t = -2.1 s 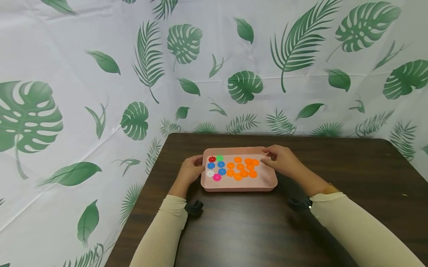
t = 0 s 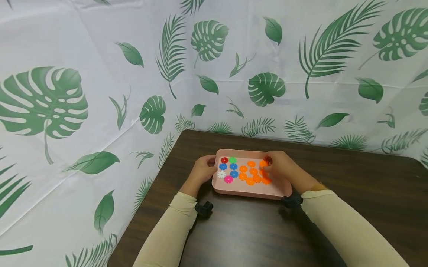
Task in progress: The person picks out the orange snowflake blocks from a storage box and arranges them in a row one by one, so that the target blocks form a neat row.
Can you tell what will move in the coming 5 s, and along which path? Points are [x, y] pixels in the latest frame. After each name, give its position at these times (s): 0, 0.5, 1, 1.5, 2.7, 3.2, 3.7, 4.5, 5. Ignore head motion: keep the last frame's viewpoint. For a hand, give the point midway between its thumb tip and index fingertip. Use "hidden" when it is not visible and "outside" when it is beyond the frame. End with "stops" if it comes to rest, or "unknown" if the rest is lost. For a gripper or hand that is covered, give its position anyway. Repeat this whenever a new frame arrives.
orange snowflake block: [263, 163] [279, 160] [297, 161] [307, 163] [327, 172] [324, 176] [321, 178] stops
right hand: [266, 166] [281, 162] [299, 163] [309, 165] [329, 174] [326, 178] [323, 180] stops

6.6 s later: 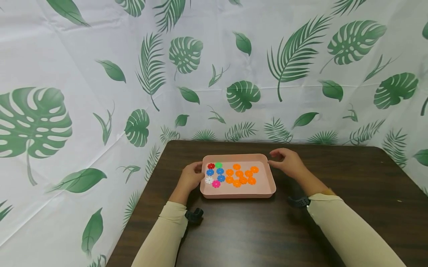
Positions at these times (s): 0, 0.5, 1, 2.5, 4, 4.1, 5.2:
orange snowflake block: [243, 180] [243, 180] [243, 180] [244, 179] [257, 166] [261, 163] [310, 171]
right hand: [272, 158] [257, 161] [247, 169] [247, 181] [260, 167] [264, 166] [313, 173]

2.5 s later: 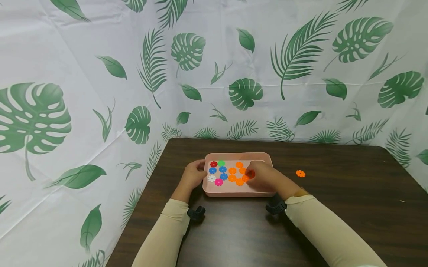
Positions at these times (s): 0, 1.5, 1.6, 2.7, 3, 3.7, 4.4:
orange snowflake block: [246, 178] [259, 165] [263, 162] [313, 170] [313, 173] stops
right hand: [249, 180] [262, 166] [266, 164] [315, 172] [315, 174] stops

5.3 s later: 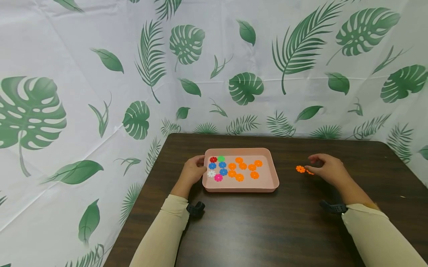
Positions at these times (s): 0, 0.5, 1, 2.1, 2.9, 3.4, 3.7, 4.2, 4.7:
right hand: [308, 163] [293, 153] [276, 151] [247, 164] [240, 178] [240, 179] [242, 180] stops

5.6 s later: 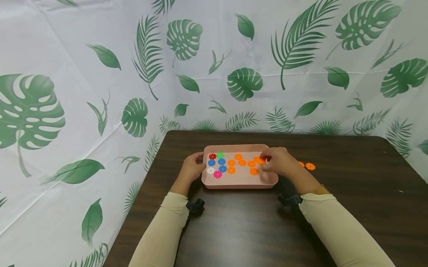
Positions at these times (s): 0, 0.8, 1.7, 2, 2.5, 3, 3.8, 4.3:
orange snowflake block: [261, 161] [263, 182] [263, 182] [261, 181] [258, 174] [273, 163] [309, 163] [322, 166]
right hand: [263, 162] [272, 167] [265, 180] [263, 181] [261, 176] [276, 165] [313, 165] [326, 167]

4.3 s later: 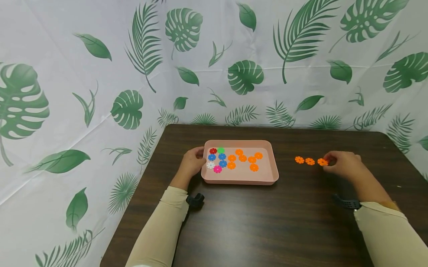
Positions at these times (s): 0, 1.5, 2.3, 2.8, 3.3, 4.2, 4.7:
right hand: [326, 162] [318, 154] [277, 143] [261, 149] [255, 158] [255, 168] [255, 169]

